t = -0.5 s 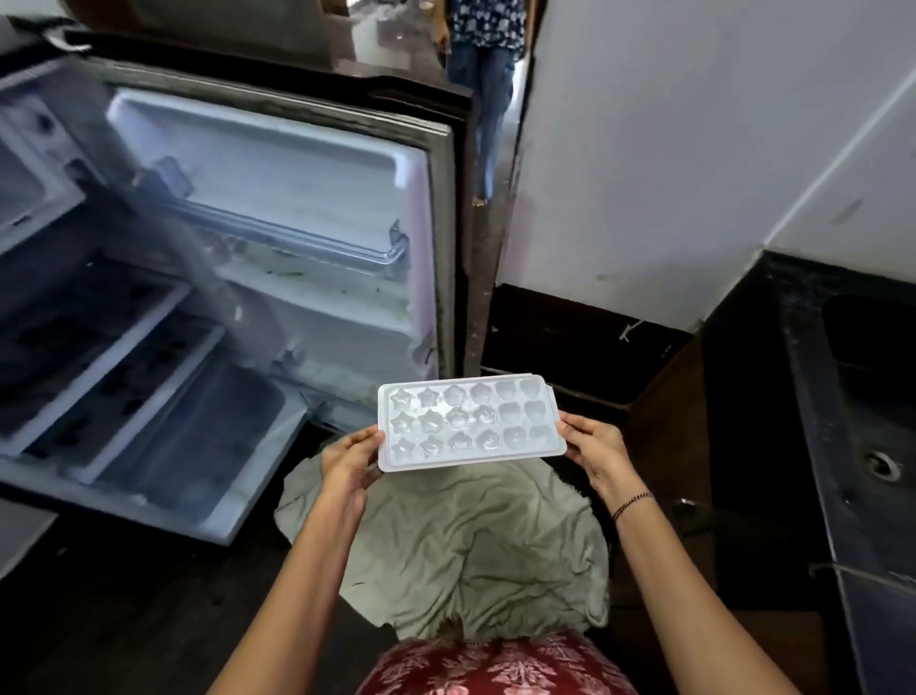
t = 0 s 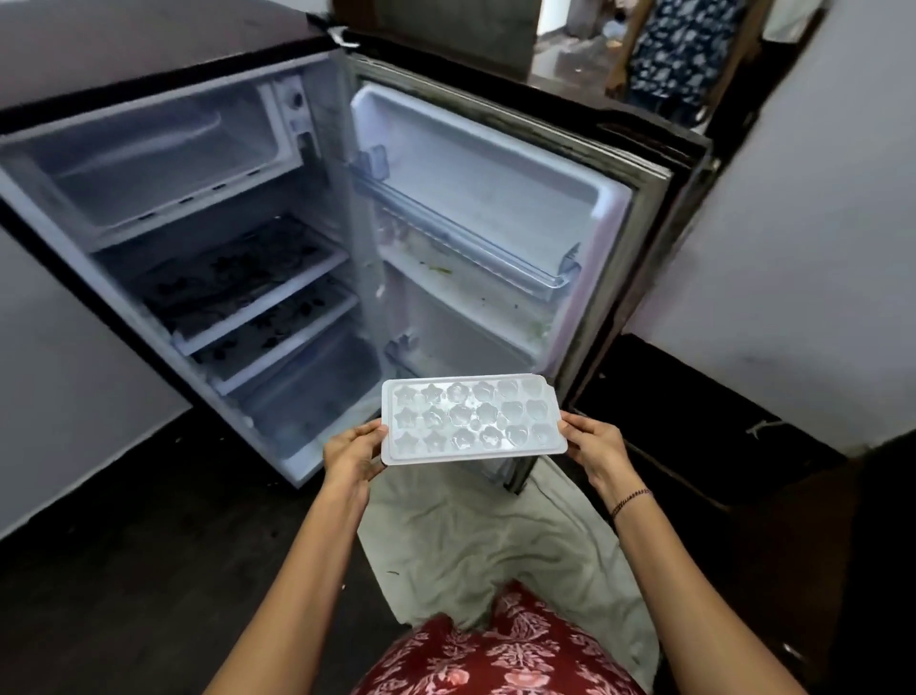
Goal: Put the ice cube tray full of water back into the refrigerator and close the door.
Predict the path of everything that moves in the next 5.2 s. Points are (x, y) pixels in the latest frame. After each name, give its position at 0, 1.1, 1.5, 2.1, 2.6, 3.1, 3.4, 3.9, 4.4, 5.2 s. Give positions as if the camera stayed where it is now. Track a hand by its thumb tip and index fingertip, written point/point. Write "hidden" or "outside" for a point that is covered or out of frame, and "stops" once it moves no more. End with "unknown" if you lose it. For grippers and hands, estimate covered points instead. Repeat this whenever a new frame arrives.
white ice cube tray: (472, 418) (281, 260) (216, 194) (189, 161) (178, 160) (168, 151) (179, 155) stops
maroon refrigerator door: (479, 272) (479, 272) (479, 272) (479, 272) (479, 272) (479, 272) (479, 272) (479, 272) (479, 272) (533, 251)
left hand: (387, 428)/(382, 423) (203, 292)/(199, 292) (140, 222)/(131, 216) (101, 184)/(101, 188) (100, 177)/(95, 182) (125, 166)/(100, 160) (167, 190)/(135, 180) (237, 214)/(193, 198) (409, 237)/(372, 229) (645, 102)/(618, 82)
right hand: (555, 427)/(553, 421) (354, 237)/(353, 236) (285, 181)/(284, 179) (272, 151)/(258, 149) (249, 150)/(248, 150) (211, 142)/(207, 125) (224, 164)/(218, 146) (280, 191)/(269, 176) (455, 191)/(437, 193) (657, 74)/(634, 88)

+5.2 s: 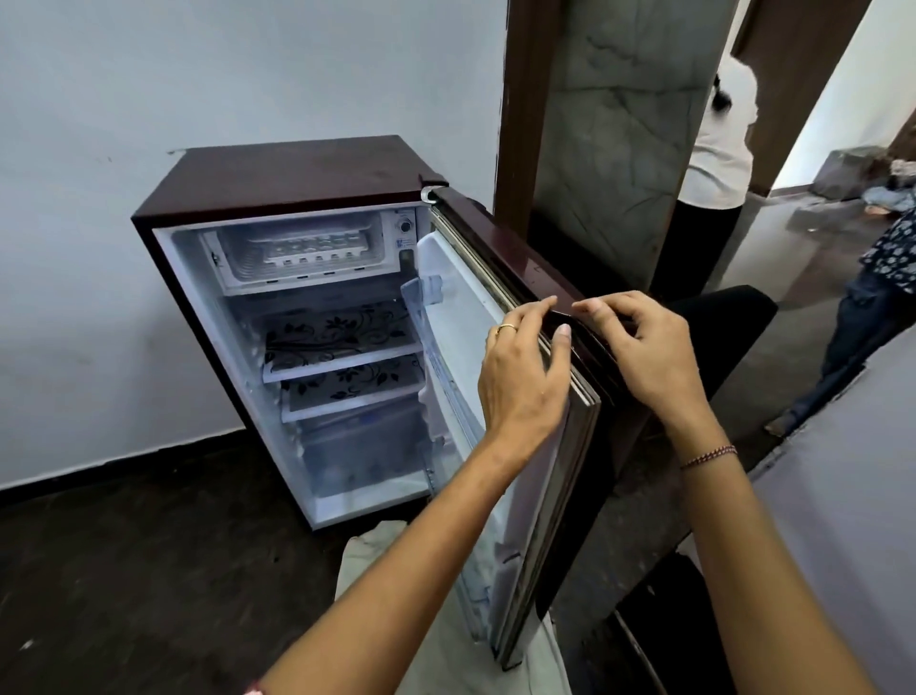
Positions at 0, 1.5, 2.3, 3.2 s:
maroon refrigerator door: (508, 416) (312, 406) (302, 337) (312, 314)
left hand: (564, 323)/(554, 295) (217, 336)/(191, 307) (206, 373)/(198, 360) (192, 334)/(192, 323)
right hand: (592, 299)/(576, 304) (275, 400)/(284, 415) (214, 411)/(228, 389) (206, 377)/(213, 362)

